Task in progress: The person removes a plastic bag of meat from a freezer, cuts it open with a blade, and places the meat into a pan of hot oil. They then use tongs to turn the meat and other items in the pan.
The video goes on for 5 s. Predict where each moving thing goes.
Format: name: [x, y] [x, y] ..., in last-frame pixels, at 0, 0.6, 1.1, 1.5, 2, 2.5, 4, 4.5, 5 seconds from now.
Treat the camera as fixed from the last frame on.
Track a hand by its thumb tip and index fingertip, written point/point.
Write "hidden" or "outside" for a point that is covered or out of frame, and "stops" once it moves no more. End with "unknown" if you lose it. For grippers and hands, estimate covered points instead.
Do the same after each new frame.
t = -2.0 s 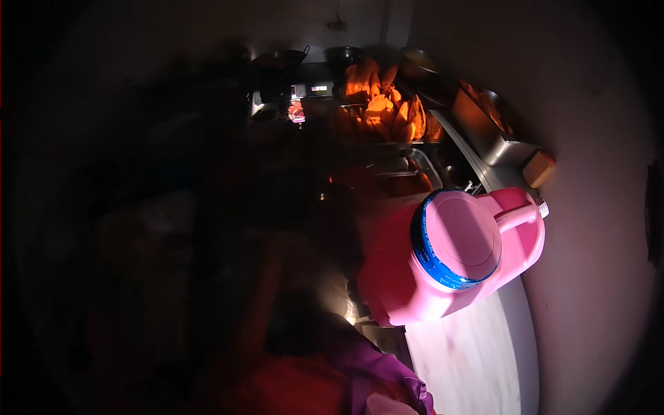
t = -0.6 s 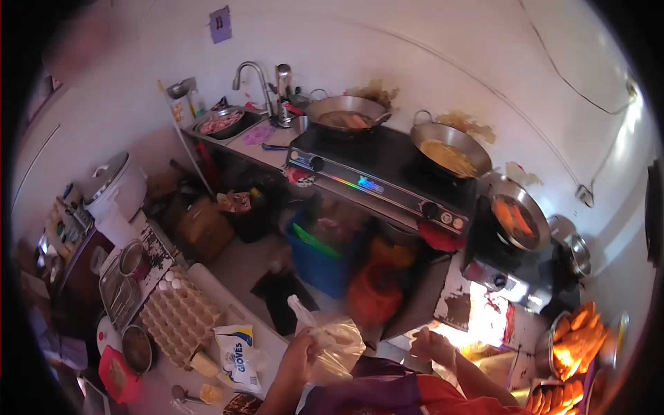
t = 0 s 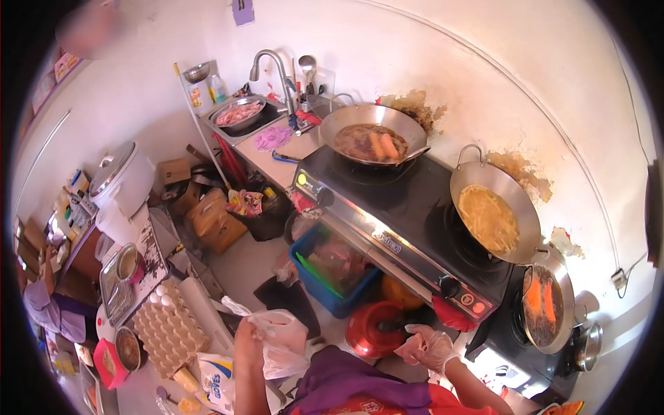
translucent plastic bag of meat: [278, 340] [238, 221] [222, 230] [239, 188] [230, 144] [246, 122] [255, 130] [261, 122] [268, 130]
pink meat slice: [407, 349] [341, 178] [363, 144] [362, 144] [361, 151] stops
left hand: [250, 326]/[259, 318] [218, 229]/[223, 227] [207, 215]/[213, 216] [210, 177]/[214, 174] [216, 127]/[222, 126] [232, 106]/[237, 105] [266, 124]/[273, 123] [247, 128]/[252, 123] [262, 145]/[272, 141]
right hand: [407, 349]/[408, 334] [346, 175]/[337, 162] [367, 143]/[361, 130] [370, 139]/[365, 133] [361, 146]/[362, 144] [309, 116]/[308, 110] [256, 132]/[264, 130] [252, 149]/[257, 152] [259, 152]/[272, 151]

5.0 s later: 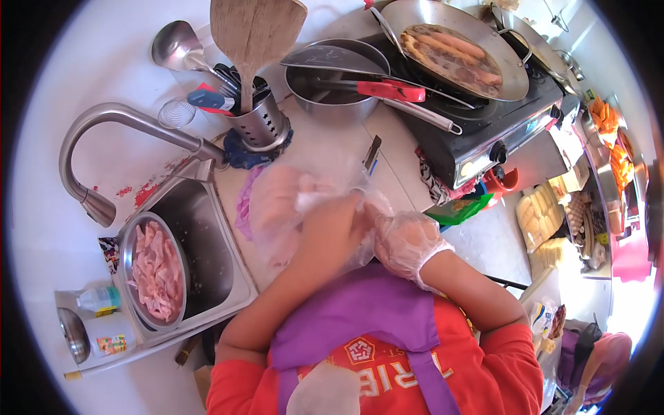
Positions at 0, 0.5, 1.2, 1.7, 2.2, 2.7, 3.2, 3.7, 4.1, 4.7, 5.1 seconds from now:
translucent plastic bag of meat: [301, 207] [295, 209] [297, 207] [301, 210] [297, 212] [298, 215] [295, 220] [301, 220] [302, 245] [315, 241] [306, 232]
block of frozen meat slices: hidden hidden hidden hidden hidden [351, 247] [353, 251] [354, 250] [350, 244] [365, 234] [365, 234]
blue utility knife: [370, 158] [370, 158] [370, 158] [370, 158] [369, 162] [349, 162] [385, 240] [379, 242] [377, 240] [385, 229] [394, 216]
left hand: [366, 227]/[358, 202] [371, 239]/[369, 214] [336, 281]/[356, 264] [340, 280]/[357, 266] [352, 262]/[340, 222] [351, 276]/[362, 253] [355, 272]/[359, 247] [332, 245]/[339, 223] [327, 209]/[335, 202] [340, 200]/[342, 192] [354, 248]/[350, 207]
right hand: [382, 237]/[376, 209] [387, 237]/[380, 206] [364, 235]/[354, 230] [359, 232]/[357, 204] [367, 204]/[363, 178] [357, 176]/[365, 153] [408, 265]/[405, 235] [400, 270]/[390, 236] [398, 271]/[382, 237] [403, 256]/[402, 226] [395, 243]/[386, 238]

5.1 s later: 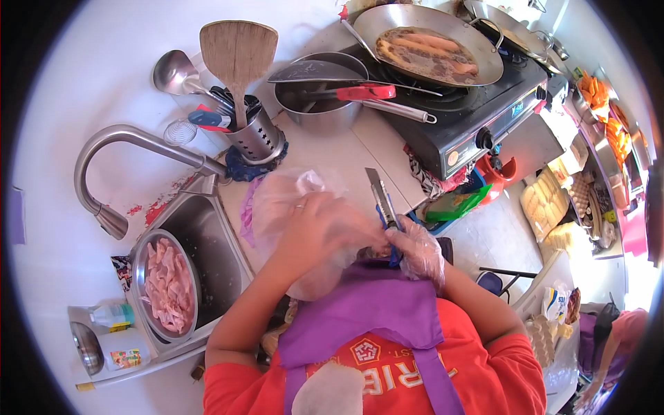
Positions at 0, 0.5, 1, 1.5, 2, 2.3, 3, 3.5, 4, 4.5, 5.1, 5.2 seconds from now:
translucent plastic bag of meat: [303, 230] [296, 226] [305, 240] [307, 247] [317, 245] [315, 243] [312, 239] [310, 237] [307, 235] [307, 237] [309, 234] [309, 232]
block of frozen meat slices: [358, 228] [338, 238] [336, 240] [341, 241] [358, 235] stops
blue utility knife: [386, 210] [377, 235] [383, 242] [382, 247] [383, 244] [379, 240] [377, 234] stops
left hand: [349, 242]/[341, 204] [333, 250]/[326, 222] [325, 215]/[325, 209] [338, 209]/[337, 204] [342, 201]/[339, 197] [341, 200]/[340, 197] [340, 208]/[342, 194] [336, 209]/[337, 188] stops
right hand: [388, 235]/[381, 232] [395, 254]/[386, 228] [396, 265]/[385, 238] [396, 268]/[393, 246] [394, 263]/[390, 237] [391, 259]/[386, 233] [388, 253]/[385, 234] [385, 251]/[384, 236] stops

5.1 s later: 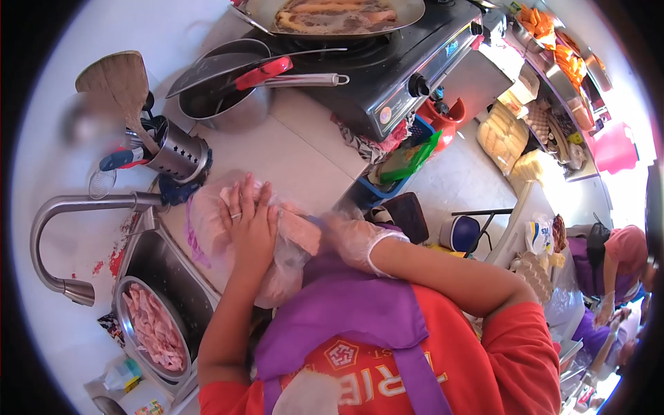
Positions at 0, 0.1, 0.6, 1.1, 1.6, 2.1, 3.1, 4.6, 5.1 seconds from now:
translucent plastic bag of meat: [251, 241] [250, 239] [242, 231] [247, 228] [246, 228] [247, 226] [245, 225] [229, 222] [224, 221]
block of frozen meat slices: [300, 231] [300, 231] [302, 232] [303, 233] [301, 232] [301, 234] [301, 237] [303, 226] [298, 218]
blue utility knife: [315, 221] [315, 220] hidden hidden hidden hidden hidden [304, 139] [304, 139]
left hand: [273, 208]/[266, 186] [274, 210]/[264, 186] [319, 249]/[277, 209] [315, 246]/[279, 210] [314, 244]/[279, 210] [313, 246]/[280, 210] [309, 250]/[280, 213] [317, 241]/[274, 195] [312, 228]/[266, 190]
right hand: [329, 236]/[329, 223] [330, 236]/[330, 224] [331, 244]/[315, 208] [337, 239]/[310, 209] [336, 239]/[314, 209] [347, 242]/[327, 215] [353, 237]/[328, 210] [298, 206]/[293, 198] [299, 199]/[294, 190]

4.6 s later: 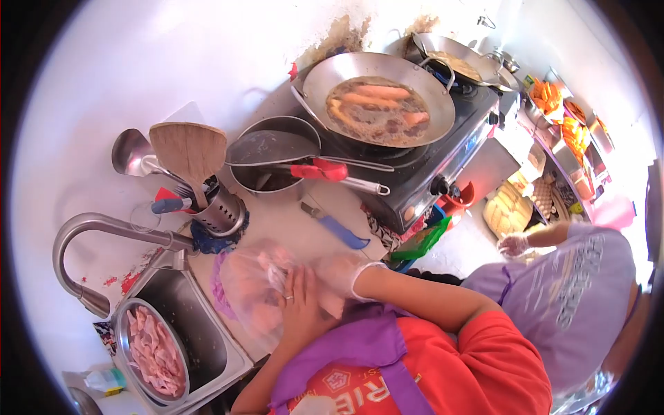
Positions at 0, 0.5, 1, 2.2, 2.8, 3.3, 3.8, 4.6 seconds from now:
pink meat slice: hidden hidden [331, 258] [410, 117] [403, 126] stops
block of frozen meat slices: [329, 299] [326, 292] [324, 278] [322, 253] [329, 256] [319, 267] [315, 304] hidden
left hand: [338, 312]/[309, 270] [336, 301]/[303, 265] [333, 288]/[296, 252] [328, 271]/[305, 252] [330, 262]/[311, 255] [299, 271]/[285, 265] [293, 297]/[280, 286] [173, 268]/[169, 252]
right hand: [325, 280]/[320, 272] [326, 275]/[322, 265] [325, 252]/[322, 251] [415, 107]/[413, 109] [451, 179]/[441, 172] [336, 268]/[329, 253] [343, 304]/[332, 301] [308, 285]/[281, 269]

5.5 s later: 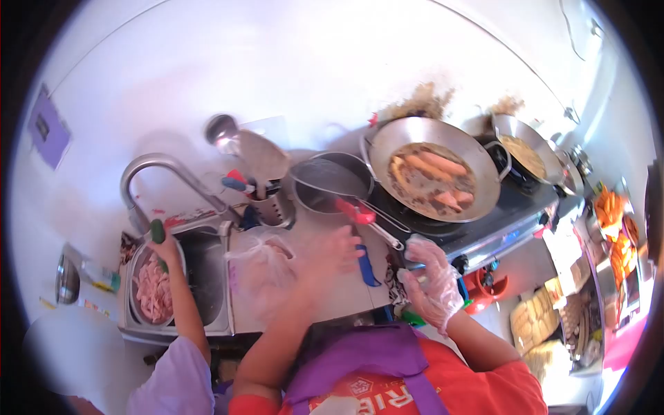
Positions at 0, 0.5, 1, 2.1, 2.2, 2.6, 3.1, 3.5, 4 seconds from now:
red-handled metal tongs: [353, 210] [335, 212] [310, 230] [323, 261] [326, 254] [350, 240] [384, 230] [554, 168] [542, 164]
wire mesh strainer: [327, 176] [328, 175] [331, 182] [311, 220] stops
left hand: [340, 237]/[343, 227] [333, 207]/[347, 215] [283, 240]/[298, 253] [257, 342]/[269, 335] [265, 327]/[276, 323] [341, 324]/[334, 316] [380, 339]/[377, 313] [356, 308]/[356, 286] [383, 268]/[376, 251]
right hand: [407, 277]/[413, 245] [373, 259]/[367, 240] [388, 236]/[384, 218] [466, 262]/[469, 262] [467, 268]/[468, 267] [386, 284]/[374, 263] [385, 277]/[373, 261] [558, 190]/[555, 172] [551, 179]/[557, 172]

